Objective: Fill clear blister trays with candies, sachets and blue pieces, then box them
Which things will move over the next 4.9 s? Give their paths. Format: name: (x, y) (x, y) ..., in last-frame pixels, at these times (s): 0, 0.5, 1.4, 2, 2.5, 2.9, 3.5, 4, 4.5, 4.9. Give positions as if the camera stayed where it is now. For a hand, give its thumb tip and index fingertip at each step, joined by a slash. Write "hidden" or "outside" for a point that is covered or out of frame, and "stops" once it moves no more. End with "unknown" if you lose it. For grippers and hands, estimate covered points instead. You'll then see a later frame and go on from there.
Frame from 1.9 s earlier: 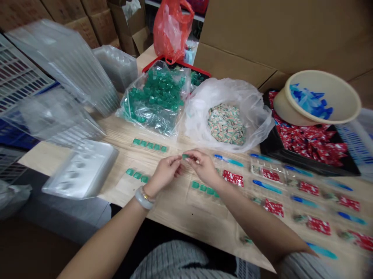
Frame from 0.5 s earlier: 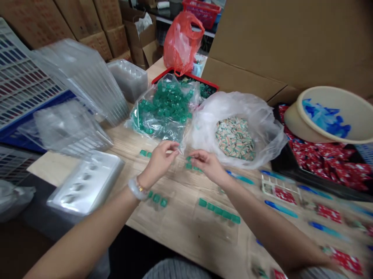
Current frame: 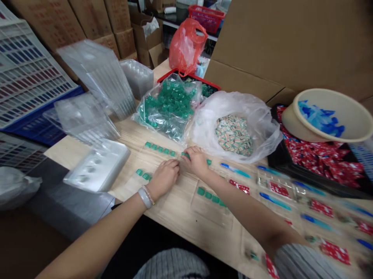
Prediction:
clear blister lid with green candies: (194, 160) (193, 159) (184, 161) (198, 162) (193, 157) (195, 159) (193, 159) (203, 161) stops
clear blister lid with green candies: (147, 179) (147, 179) (147, 179) (147, 179) (147, 179) (147, 179) (147, 179) (158, 200) (209, 197) (257, 194)
clear blister lid with green candies: (213, 202) (213, 202) (213, 202) (213, 202) (213, 202) (213, 202) (213, 202) (204, 225) (336, 277) (356, 258)
left hand: (179, 173)/(181, 171) (179, 172)/(180, 172) (184, 165)/(182, 160) (185, 163)/(186, 165) (180, 162)/(183, 166) (179, 168)/(183, 173) (171, 193)/(173, 181) (146, 219)/(158, 201) unknown
right hand: (183, 156)/(184, 154) (182, 156)/(183, 153) (186, 165)/(183, 159) (186, 172)/(183, 166) (187, 155)/(187, 154) (182, 155)/(184, 155) (196, 170)/(197, 160) (199, 251)/(197, 223) outside outside/(364, 260)

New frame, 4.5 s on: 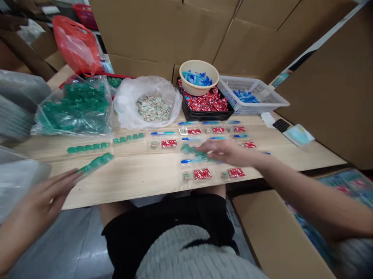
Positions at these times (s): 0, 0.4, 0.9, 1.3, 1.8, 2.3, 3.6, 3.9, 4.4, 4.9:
clear blister lid with green candies: (134, 158) (163, 136) (165, 134) (164, 133) (165, 136) (168, 132) (168, 129) (163, 115) (156, 132) (164, 131)
clear blister lid with green candies: (197, 152) (214, 141) (212, 134) (213, 132) (214, 131) (199, 124) (190, 124) stops
right hand: (202, 156)/(189, 153) (220, 138)/(212, 139) (216, 129)/(212, 131) (217, 127)/(212, 129) (219, 127)/(214, 128) (202, 120)/(198, 120) (180, 122)/(178, 109) (167, 114)/(165, 111) (169, 139)/(174, 136) (195, 123)/(197, 123)

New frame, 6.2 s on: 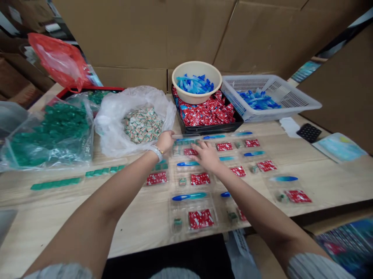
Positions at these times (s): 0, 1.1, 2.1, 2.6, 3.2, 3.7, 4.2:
clear blister lid with green candies: (57, 184) (57, 184) (57, 184) (57, 184) (57, 184) (57, 184) (47, 253)
clear blister lid with green candies: (105, 172) (105, 172) (105, 172) (105, 172) (105, 172) (94, 179) (76, 182)
clear blister lid with green candies: (188, 144) (184, 142) (185, 143) (187, 149) (181, 153) stops
left hand: (175, 140)/(175, 134) (176, 150)/(177, 148) (181, 156)/(182, 157) (173, 154)/(176, 147) (88, 102)/(123, 103) (61, 231)/(60, 213) outside
right hand: (192, 155)/(193, 145) (192, 145)/(188, 138) (192, 144)/(188, 139) (188, 160)/(185, 150) (99, 111)/(100, 97) (105, 200)/(96, 175) (93, 188)/(79, 187)

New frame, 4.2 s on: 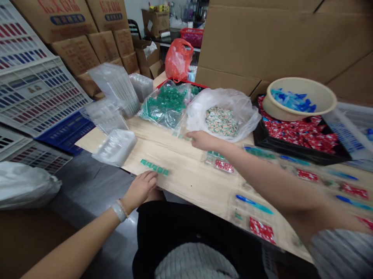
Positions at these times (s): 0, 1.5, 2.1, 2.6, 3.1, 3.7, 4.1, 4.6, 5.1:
clear blister lid with green candies: (154, 168) hidden (172, 154) stops
clear blister lid with green candies: (185, 136) (177, 142) (161, 149) (179, 157) (204, 188) (196, 192) (224, 190) (264, 216) (269, 217)
right hand: (194, 144)/(183, 140) (175, 146)/(173, 142) (168, 146)/(166, 142) (187, 160)/(178, 156) (219, 184)/(217, 178) (206, 196)/(198, 191) (265, 190)/(253, 183) (281, 215)/(275, 202) (273, 209)/(270, 197)

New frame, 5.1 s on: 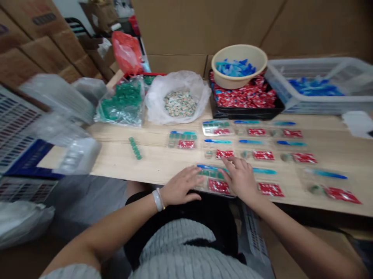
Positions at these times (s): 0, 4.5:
left hand: (191, 191)/(196, 175) (255, 192)/(268, 187)
right hand: (215, 169)/(215, 160) (306, 179)/(314, 176)

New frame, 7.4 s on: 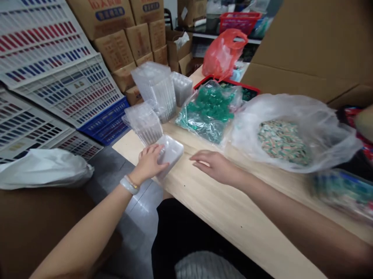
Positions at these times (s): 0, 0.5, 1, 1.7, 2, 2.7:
medium stack of clear blister trays: (145, 125) (145, 125) (145, 125) (145, 125) (141, 125) (131, 120)
left hand: (168, 163)/(164, 145) (164, 165)/(166, 165) (123, 130)/(116, 120) (133, 110)/(136, 111) (131, 112)/(132, 114) (123, 105)/(124, 101)
right hand: (196, 165)/(191, 164) (170, 160)/(171, 160) (217, 180)/(220, 187) (144, 113)/(149, 110) (138, 113)/(141, 122) (141, 123)/(147, 128)

